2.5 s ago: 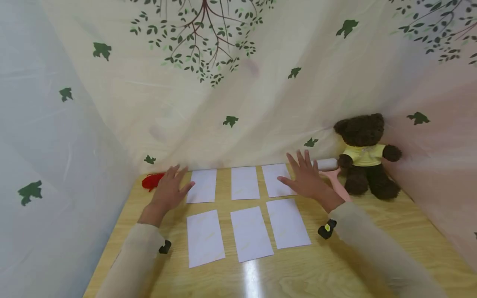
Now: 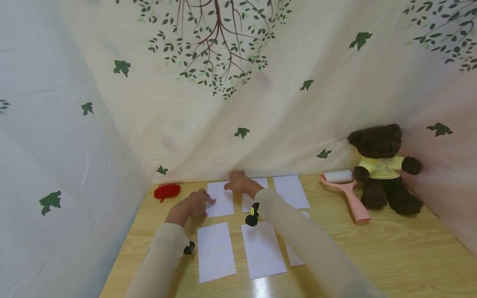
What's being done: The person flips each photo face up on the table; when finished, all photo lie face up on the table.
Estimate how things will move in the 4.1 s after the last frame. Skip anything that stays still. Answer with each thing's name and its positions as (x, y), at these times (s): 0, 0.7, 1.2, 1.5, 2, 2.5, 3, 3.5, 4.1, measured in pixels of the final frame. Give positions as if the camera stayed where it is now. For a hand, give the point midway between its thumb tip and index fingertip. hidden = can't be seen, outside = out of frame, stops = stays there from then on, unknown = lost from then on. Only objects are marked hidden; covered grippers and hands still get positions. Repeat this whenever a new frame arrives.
left hand: (213, 208) (213, 208) (214, 207) (216, 203) (219, 191) (207, 196) (206, 200) (246, 203) (248, 208)
right hand: (228, 185) (226, 193) (226, 180) (221, 177) (217, 171) (218, 192) (222, 192) (265, 184) (265, 187)

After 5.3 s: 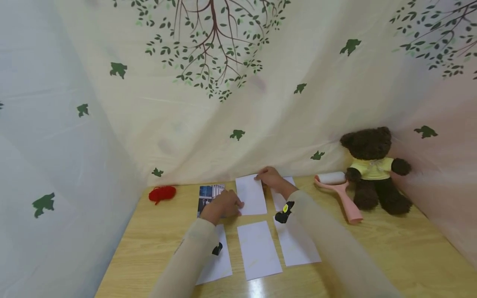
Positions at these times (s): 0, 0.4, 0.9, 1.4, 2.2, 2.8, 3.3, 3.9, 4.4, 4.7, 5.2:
left hand: (243, 210) (248, 202) (252, 183) (235, 198) (239, 205) (254, 201) (276, 205) stops
right hand: (257, 177) (258, 174) (254, 171) (248, 191) (276, 187) (288, 184) (290, 185) (291, 185) (290, 185) (291, 184) (293, 180)

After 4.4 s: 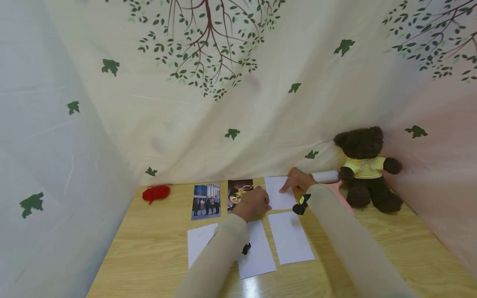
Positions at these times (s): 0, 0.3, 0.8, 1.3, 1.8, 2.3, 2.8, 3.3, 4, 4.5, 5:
family portrait photo: (200, 244) (200, 244) (200, 244) (200, 244) (200, 244) (200, 244) (200, 244) (200, 244) (208, 251) (205, 249) (200, 249)
left hand: (270, 207) (270, 207) (270, 207) (278, 195) (285, 181) (269, 189) (219, 217) (197, 258) (200, 264) (208, 249) (207, 238)
right hand: (285, 184) (285, 183) (288, 179) (290, 178) (282, 171) (281, 187) (281, 193) unknown

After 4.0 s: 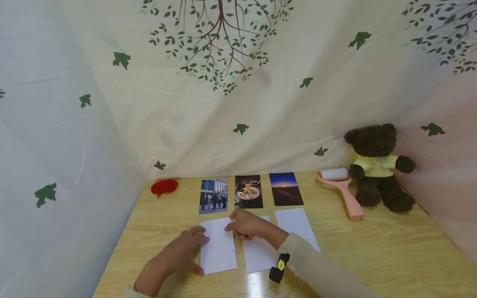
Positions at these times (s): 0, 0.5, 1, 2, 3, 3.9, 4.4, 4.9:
left hand: (208, 257) (216, 243) (215, 232) (234, 239) (250, 249) (260, 225) (244, 233) (241, 238)
right hand: (228, 223) (225, 214) (223, 210) (249, 214) (267, 215) (261, 211) (255, 225) (256, 231)

